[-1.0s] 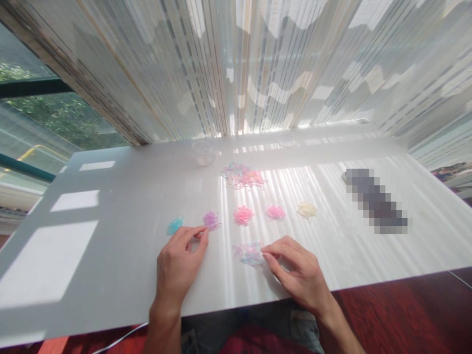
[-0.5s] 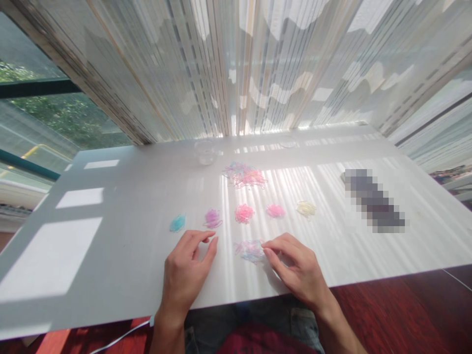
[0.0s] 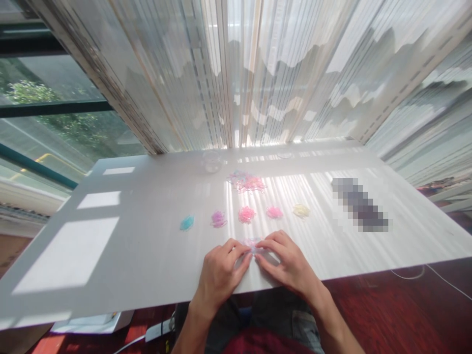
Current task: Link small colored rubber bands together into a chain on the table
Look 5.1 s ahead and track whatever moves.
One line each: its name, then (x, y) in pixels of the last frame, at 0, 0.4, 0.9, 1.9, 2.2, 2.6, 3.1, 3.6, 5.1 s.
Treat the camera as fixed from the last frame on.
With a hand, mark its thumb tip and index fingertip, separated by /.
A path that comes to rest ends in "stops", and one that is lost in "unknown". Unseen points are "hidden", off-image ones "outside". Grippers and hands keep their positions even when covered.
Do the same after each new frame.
turquoise rubber band: hidden hidden hidden hidden (241, 250) (184, 230) (185, 228) hidden hidden
left hand: (247, 253)/(250, 252) (245, 254)/(250, 252) (248, 253)/(249, 251) (244, 254)/(249, 253) (235, 254)/(238, 254) (178, 233)/(180, 233) (179, 229)/(180, 229) (236, 251)/(238, 248) (245, 253)/(249, 250)

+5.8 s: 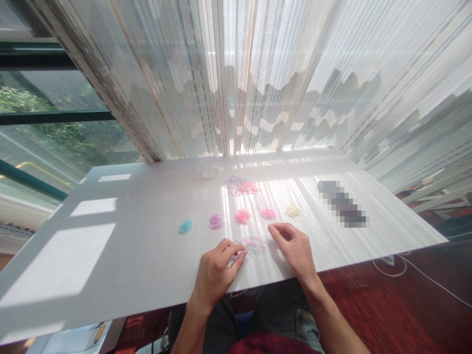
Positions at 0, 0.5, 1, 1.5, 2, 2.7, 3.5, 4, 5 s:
pink rubber band: (268, 225) (271, 216) hidden hidden hidden hidden hidden hidden hidden
right hand: (269, 226)/(269, 229) (273, 213)/(273, 217) (266, 239)/(261, 238) (258, 250)/(253, 252) (255, 251)/(251, 249) (255, 251)/(251, 246) (256, 252)/(252, 251) (258, 250)/(253, 251) (261, 248)/(255, 248)

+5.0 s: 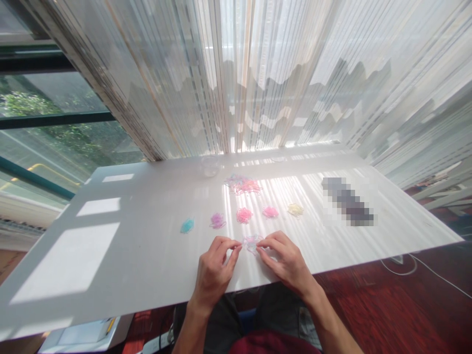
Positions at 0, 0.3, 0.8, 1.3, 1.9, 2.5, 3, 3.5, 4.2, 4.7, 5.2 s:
turquoise rubber band: (243, 245) (235, 243) (181, 229) (183, 230) hidden hidden hidden hidden hidden hidden hidden
coral pink rubber band: hidden hidden hidden hidden hidden hidden hidden hidden (249, 247) (242, 219) hidden
left hand: (238, 248)/(240, 247) (231, 246)/(234, 247) (175, 232)/(176, 231) (178, 233)/(179, 232) (248, 252)/(249, 240) (248, 252)/(251, 244) (247, 253)/(251, 251) (247, 253)/(250, 252) (246, 252)/(250, 251) (239, 223)/(241, 220) (248, 233)/(253, 231)
right hand: (263, 248)/(257, 248) (262, 247)/(257, 248) (262, 248)/(258, 249) (262, 248)/(257, 249) (262, 250)/(256, 249) (262, 252)/(254, 250) (262, 250)/(257, 249) (262, 250)/(257, 250) (263, 249)/(258, 250) (263, 247)/(259, 248) (267, 243)/(263, 238)

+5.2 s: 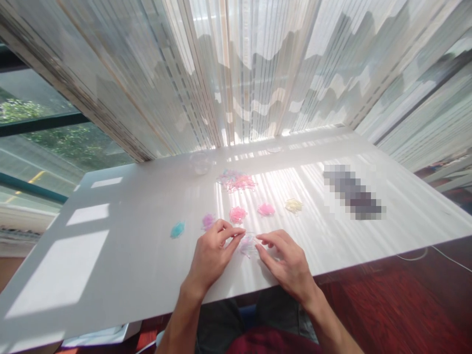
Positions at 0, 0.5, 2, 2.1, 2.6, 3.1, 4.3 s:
pale purple rubber band: hidden hidden hidden (259, 237) (272, 211) stops
left hand: (240, 235)/(245, 232) (244, 244)/(250, 241) (241, 250)/(246, 244) (238, 251)/(241, 242) (230, 250)/(233, 247) stops
right hand: (260, 245)/(256, 240) (262, 243)/(258, 244) (258, 248)/(253, 248) (264, 237)/(261, 238) (276, 209)/(275, 212) (276, 213)/(274, 212) (277, 214)/(276, 217)

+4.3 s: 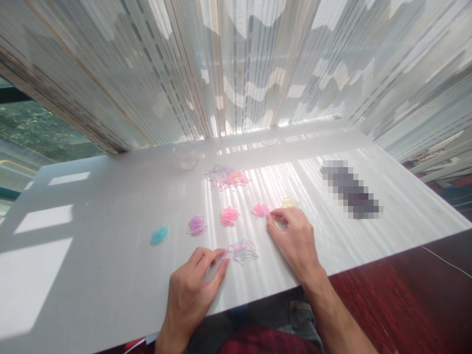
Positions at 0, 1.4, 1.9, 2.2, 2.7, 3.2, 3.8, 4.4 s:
small tangle of mixed-color rubber bands: (242, 252) (242, 252) (242, 252) (242, 252) (242, 252) (242, 252) (237, 254) (234, 260)
pale purple rubber band: (266, 214) (263, 216) (263, 218) (261, 221) (201, 222) hidden hidden hidden
right hand: (272, 215)/(271, 218) (270, 217)/(266, 219) (269, 218)/(267, 221) (269, 221)/(268, 224) (207, 220)/(205, 225) (238, 229)/(235, 232) (249, 249)/(242, 252) (242, 262)/(232, 250)

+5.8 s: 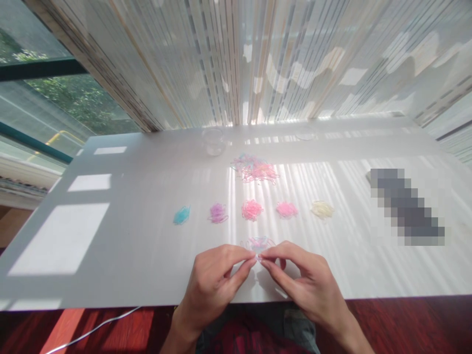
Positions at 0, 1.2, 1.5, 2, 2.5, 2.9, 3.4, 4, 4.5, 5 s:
purple rubber band: (258, 258) (260, 258) (259, 253) (259, 261) (264, 286) (249, 241) (251, 214) (213, 214) hidden hidden
left hand: (251, 262)/(255, 259) (253, 260)/(253, 256) (250, 257)/(252, 256) (250, 262)/(253, 262) (251, 286)/(254, 289) (242, 245)/(246, 245) (241, 215)/(244, 215) (206, 214)/(209, 215) (236, 257)/(239, 248) (236, 246)/(238, 250)
right hand: (265, 262)/(261, 260) (270, 258)/(265, 261) (270, 255)/(266, 257) (269, 265)/(267, 264) (278, 292)/(277, 299) (287, 258)/(280, 254) (291, 248)/(284, 251) stops

